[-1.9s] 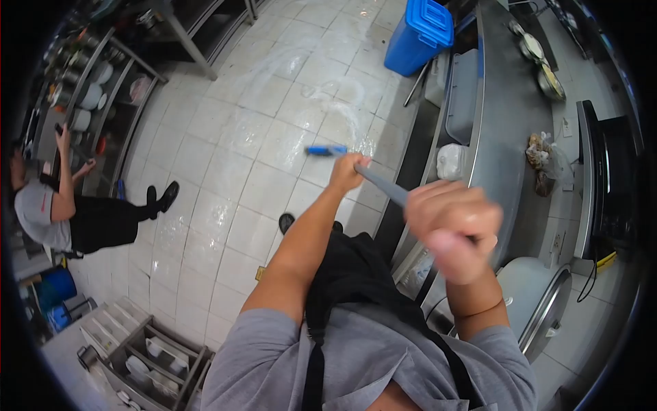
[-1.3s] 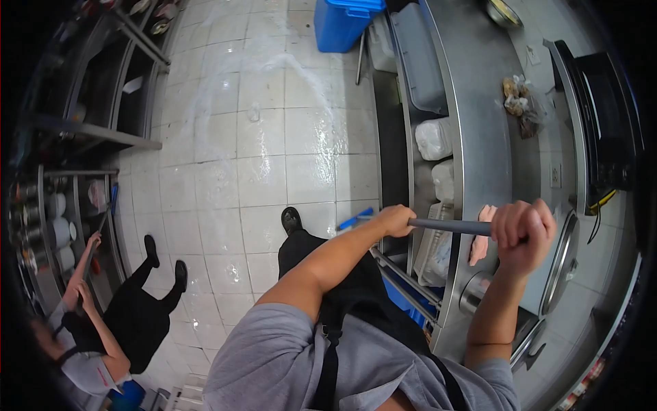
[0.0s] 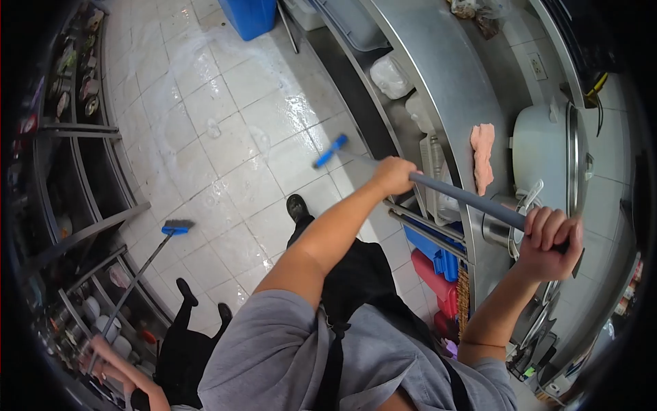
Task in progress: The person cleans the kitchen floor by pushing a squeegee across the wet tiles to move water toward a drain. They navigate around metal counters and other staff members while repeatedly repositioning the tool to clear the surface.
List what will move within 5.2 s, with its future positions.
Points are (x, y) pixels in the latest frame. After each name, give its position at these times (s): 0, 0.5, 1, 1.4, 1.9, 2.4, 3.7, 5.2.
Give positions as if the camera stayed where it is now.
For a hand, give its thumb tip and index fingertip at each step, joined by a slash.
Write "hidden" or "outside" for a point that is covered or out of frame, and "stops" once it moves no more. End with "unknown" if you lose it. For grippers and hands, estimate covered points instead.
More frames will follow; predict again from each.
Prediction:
blue floor squeegee with grey handle: (425, 181) (431, 217) (422, 169) (451, 253) (382, 236) (365, 198) (351, 226) (455, 295)
left hand: (415, 179)/(411, 177) (410, 199)/(401, 200) (413, 161)/(405, 161) (430, 247)/(434, 246) (390, 264)/(389, 263) (356, 188)/(355, 186) (365, 246)/(363, 246) (420, 258)/(412, 250)
right hand: (576, 225)/(558, 238) (562, 287)/(546, 290) (543, 228)/(528, 238) (541, 328)/(530, 333) (423, 340)/(422, 340) (390, 256)/(386, 266) (396, 311)/(397, 320) (499, 348)/(495, 347)

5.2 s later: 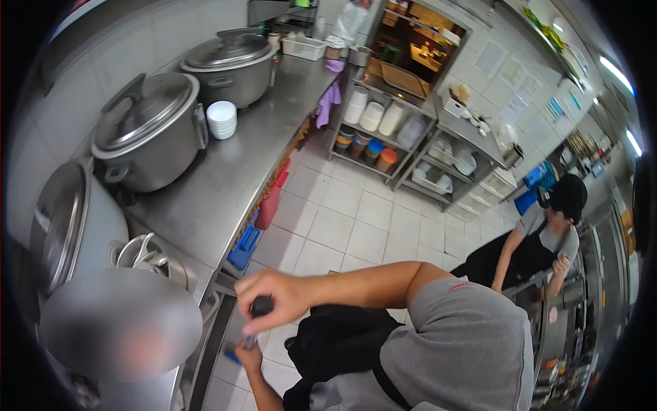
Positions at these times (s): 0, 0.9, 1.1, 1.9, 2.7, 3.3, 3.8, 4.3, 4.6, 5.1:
blue floor squeegee with grey handle: (251, 337) outside outside outside outside outside hidden outside hidden outside
left hand: (254, 336)/(254, 348) outside outside outside outside outside unknown
right hand: (252, 334)/(256, 323) outside unknown

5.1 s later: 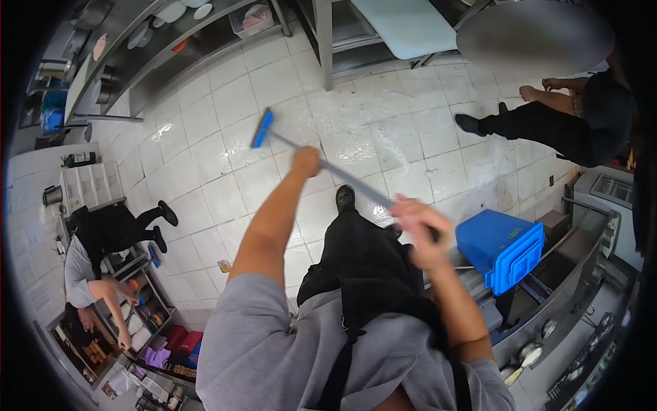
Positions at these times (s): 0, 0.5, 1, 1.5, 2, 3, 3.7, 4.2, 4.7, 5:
blue floor squeegee with grey handle: (334, 170) (446, 153) (498, 184) (512, 174) (570, 209) (582, 256) (585, 284) (595, 278) (597, 270) (607, 248)
left hand: (320, 165)/(315, 159) (435, 151)/(426, 147) (465, 172)/(458, 167) (479, 163)/(473, 158) (532, 203)/(527, 199) (497, 135)/(493, 133) (543, 149)/(538, 143) (485, 122)/(475, 122) (520, 139)/(513, 133) (478, 126)/(467, 128)
right hand: (414, 215)/(411, 224) (568, 261)/(551, 266) (583, 271)/(569, 274) (562, 226)/(559, 235) (618, 268)/(613, 264) (600, 318)/(594, 318) (592, 322)/(586, 322) (603, 299)/(596, 299) (604, 278)/(600, 281) (616, 256)/(613, 258)

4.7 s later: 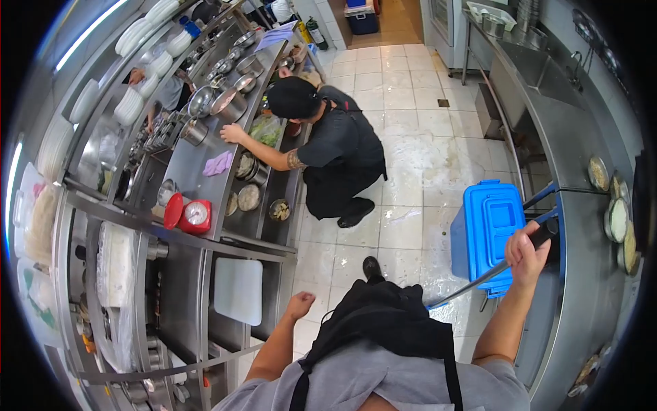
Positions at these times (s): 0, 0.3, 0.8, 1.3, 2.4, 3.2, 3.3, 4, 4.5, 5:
blue floor squeegee with grey handle: (483, 278) (459, 227) (399, 108) (456, 104) (474, 70) (436, 29) (448, 22) (442, 27) (434, 9) (400, 3)
left hand: (315, 297)/(313, 297) (303, 324)/(303, 331) (318, 260)/(320, 265) (318, 182)/(320, 187) (479, 107)/(479, 106) (440, 51)/(436, 52) (456, 50)/(453, 51) (442, 47)/(437, 47) (445, 32)/(444, 33) (407, 20)/(404, 22)
right hand: (522, 234)/(524, 243) (496, 167)/(498, 176) (442, 40)/(446, 53) (510, 64)/(510, 74) (468, 26)/(474, 30) (449, 2)/(451, 3) outside (460, 8)/(461, 8) outside outside

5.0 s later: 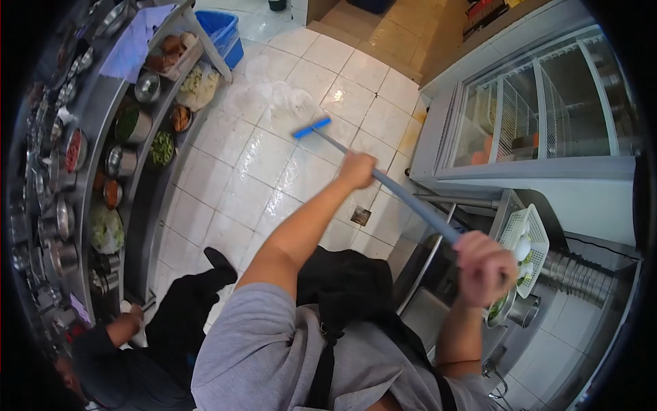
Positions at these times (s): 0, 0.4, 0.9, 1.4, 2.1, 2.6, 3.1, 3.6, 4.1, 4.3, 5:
blue floor squeegee with grey handle: (386, 181) (424, 119) (397, 67) (310, 207) (219, 73) (222, 6) (211, 30) outside outside outside outside
left hand: (380, 173)/(369, 172) (399, 138)/(394, 137) (368, 98)/(359, 98) (316, 225)/(315, 230) (241, 99)/(242, 115) (236, 34)/(235, 43) (221, 59)/(217, 63) outside/(245, 3) outside outside outside
right hand: (488, 263)/(482, 267) (537, 106)/(531, 115) (521, 36)/(507, 32) (292, 140)/(308, 144) outside outside outside unknown

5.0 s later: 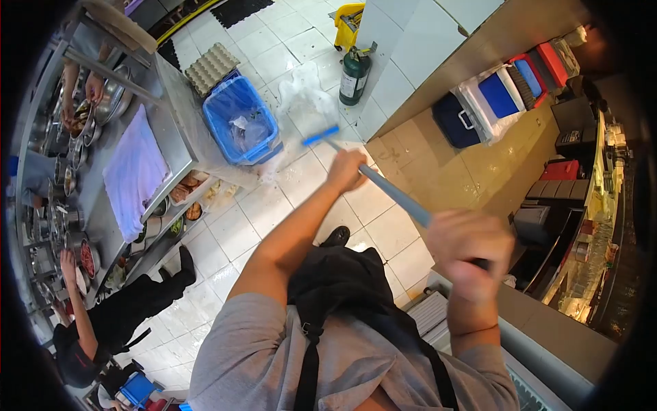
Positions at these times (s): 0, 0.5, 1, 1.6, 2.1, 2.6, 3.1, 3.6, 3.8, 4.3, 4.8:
blue floor squeegee with grey handle: (375, 178) (367, 105) (314, 26) outside outside outside outside outside outside outside outside
left hand: (374, 168)/(361, 169) (372, 120)/(362, 127) (336, 60)/(325, 68) (306, 17)/(298, 25) outside outside outside outside outside outside outside
right hand: (446, 267)/(459, 261) (428, 51)/(437, 76) outside outside outside outside outside outside outside outside unknown

